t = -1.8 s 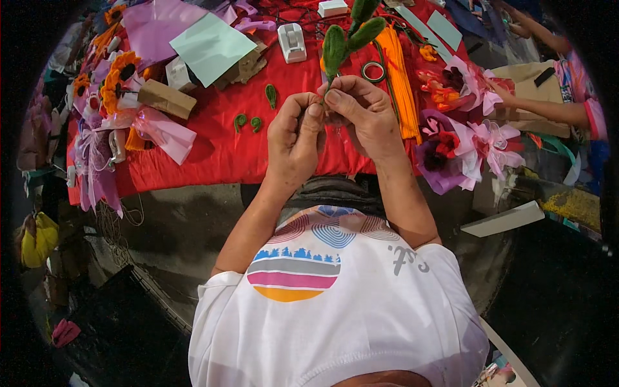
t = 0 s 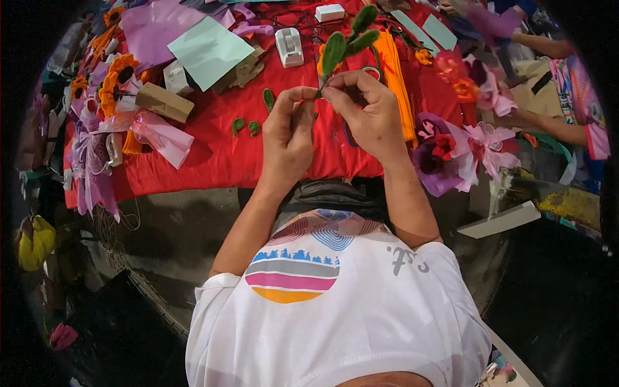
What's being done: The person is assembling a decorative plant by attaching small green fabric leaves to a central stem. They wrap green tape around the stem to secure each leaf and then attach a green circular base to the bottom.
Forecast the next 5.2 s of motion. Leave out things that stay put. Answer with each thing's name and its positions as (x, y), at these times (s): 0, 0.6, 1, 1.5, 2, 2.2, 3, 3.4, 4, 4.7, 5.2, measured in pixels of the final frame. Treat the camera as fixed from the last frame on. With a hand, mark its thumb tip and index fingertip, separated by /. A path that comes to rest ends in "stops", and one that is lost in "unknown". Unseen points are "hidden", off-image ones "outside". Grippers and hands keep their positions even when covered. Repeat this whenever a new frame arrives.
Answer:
green leafy stem: (340, 53) (336, 52) (350, 61) (351, 63) (340, 61) (333, 52) (346, 41) (339, 39) (340, 30) (347, 24) (340, 24)
left hand: (310, 108)/(312, 97) (309, 101)/(308, 95) (313, 108)/(311, 106) (313, 108)/(314, 111) (312, 109)/(310, 101) (305, 102)/(307, 96) (322, 96)/(325, 97) (312, 93)/(317, 89) (318, 87)/(319, 83) (318, 78)/(319, 78) (316, 82)/(322, 82)
right hand: (330, 93)/(332, 88) (327, 99)/(330, 92) (326, 94)/(339, 92) (326, 100)/(346, 89) (330, 96)/(343, 88) (328, 92)/(333, 90) (332, 80)/(330, 82) (337, 79)/(329, 76) (330, 75)/(325, 71) (333, 67)/(325, 63) (336, 74)/(327, 65)

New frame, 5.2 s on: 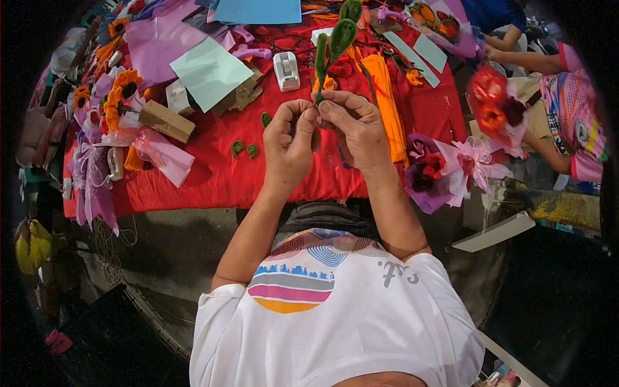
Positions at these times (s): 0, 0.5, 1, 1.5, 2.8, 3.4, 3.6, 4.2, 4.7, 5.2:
green leafy stem: (333, 53) (340, 59) (334, 57) (344, 88) (336, 90) (338, 91) (341, 89) (358, 81) (359, 76) (367, 76)
small green fuzzy leaf: (266, 119) (266, 119) (266, 119) (266, 119) (266, 119) (266, 121) (269, 116) (326, 102) (325, 95) (338, 99)
left hand: (311, 109)/(316, 109) (315, 113)/(315, 114) (314, 118)/(317, 118) (322, 141)/(328, 145) (305, 144)/(313, 157) (268, 130)/(259, 133) (268, 127)/(261, 130) (321, 120)/(319, 116) (322, 117)/(320, 111) (329, 118)/(329, 113)
right hand: (329, 102)/(321, 92) (324, 105)/(319, 101) (328, 107)/(324, 101) (331, 135)/(326, 130) (320, 139)/(317, 140) (327, 131)/(327, 133) (329, 127)/(329, 130) (337, 120)/(338, 118) (338, 120)/(340, 112) (341, 119)/(345, 112)

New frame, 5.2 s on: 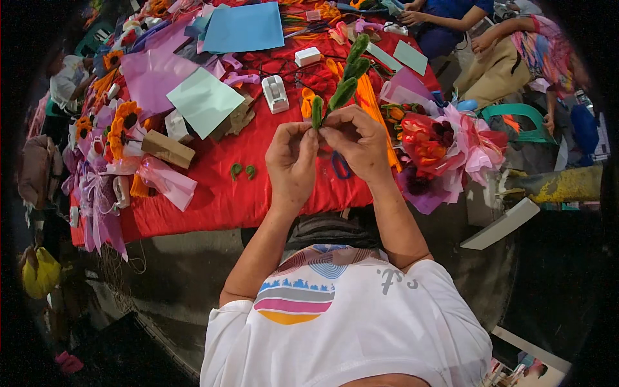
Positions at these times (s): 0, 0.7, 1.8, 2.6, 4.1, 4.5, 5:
green leafy stem: (343, 87) (351, 86) (350, 76) (350, 77) (345, 68) (351, 70) (359, 88)
small green fuzzy leaf: (317, 111) (328, 105) (331, 98) (334, 94) (324, 90) (330, 92) (338, 107)
left hand: (313, 131)/(314, 126) (318, 128)/(320, 123) (323, 128)/(324, 117) (324, 122)/(324, 111) (318, 118)/(314, 113) (320, 122)/(319, 119) (322, 131)/(318, 136)
right hand: (326, 131)/(328, 123) (331, 130)/(334, 124) (338, 123)/(340, 119) (339, 122)/(339, 114) (334, 126)/(335, 117) (335, 118)/(338, 110) (334, 129)/(324, 121)

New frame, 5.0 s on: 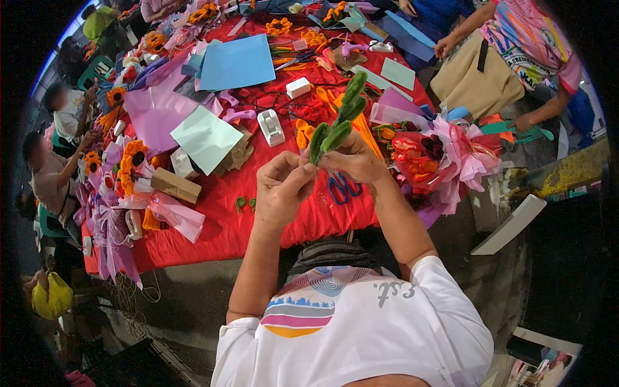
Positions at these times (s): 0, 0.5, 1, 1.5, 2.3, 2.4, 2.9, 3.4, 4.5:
green leafy stem: (339, 120) (336, 121) (321, 113) (318, 107) (327, 108) (323, 104) (317, 101) (337, 115) (312, 89)
small green fuzzy leaf: (317, 142) (314, 139) (312, 127) (305, 119) (322, 136) (319, 132) (315, 133) (329, 148) (298, 116)
left hand: (308, 165)/(306, 170) (308, 162)/(309, 159) (300, 157)/(302, 156) (302, 156)/(306, 156) (307, 158)/(311, 166) (309, 157)/(311, 161) (302, 155)/(302, 156) (310, 168)/(311, 179) (295, 145)/(294, 143)
right hand: (320, 161)/(311, 155) (318, 159)/(305, 150) (312, 152)/(307, 145) (316, 157)/(314, 148) (316, 153)/(312, 153) (312, 148)/(309, 148) (313, 150)/(313, 145) (323, 169)/(313, 156) (310, 136)/(307, 131)

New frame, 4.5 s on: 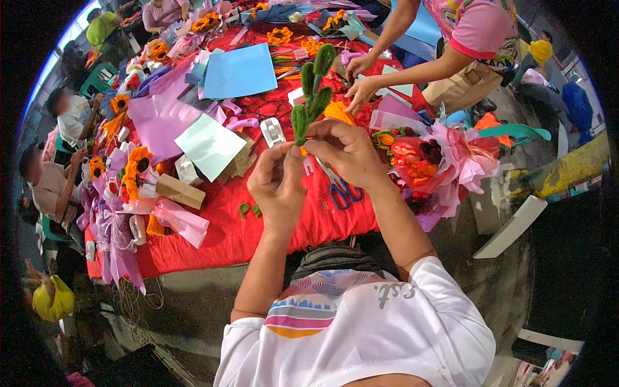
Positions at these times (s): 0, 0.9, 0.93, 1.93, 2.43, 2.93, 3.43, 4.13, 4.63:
green leafy stem: (312, 97) (331, 100) (330, 100) (310, 96) (312, 100) (312, 97) (319, 102) (326, 104) (326, 103)
small green fuzzy leaf: (300, 123) (315, 122) (314, 122) (304, 125) (309, 127) (308, 126) (316, 130) (318, 131) (319, 134)
left hand: (297, 150)/(296, 148) (312, 157)/(309, 155) (310, 155)/(306, 151) (295, 152)/(296, 153) (297, 153)/(299, 155) (296, 153)/(298, 155) (301, 156)/(302, 159) stops
right hand: (311, 141)/(308, 137) (314, 150)/(312, 146) (312, 147)/(311, 144) (313, 150)/(313, 139) (319, 153)/(317, 146) (315, 152)/(313, 145) (315, 152)/(316, 148) (314, 151)/(318, 150) (319, 154)/(318, 151)

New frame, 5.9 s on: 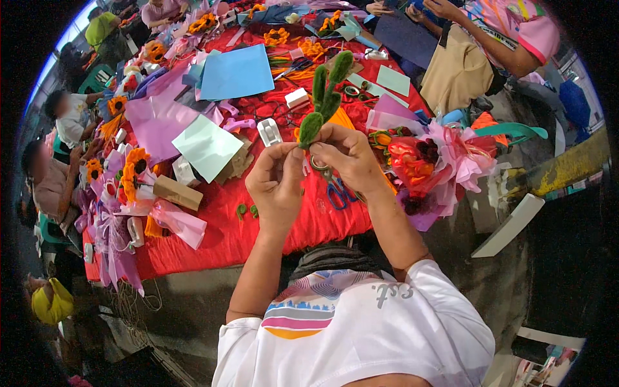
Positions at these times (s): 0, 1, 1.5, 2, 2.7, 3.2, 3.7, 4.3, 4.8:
green leafy stem: (322, 103) (321, 106) (317, 103) (304, 98) (297, 98) (310, 101) (300, 101) (315, 104) (299, 100)
small green fuzzy leaf: (309, 129) (302, 127) (303, 132) (305, 125) (298, 124) (308, 129) (294, 128) stops
right hand: (313, 148)/(310, 145) (307, 146)/(306, 143) (310, 147)/(307, 145) (307, 143)/(303, 144) (302, 145)/(296, 141) (306, 147)/(301, 145) (303, 147)/(298, 139) (299, 148)/(297, 145) (300, 147)/(297, 144)

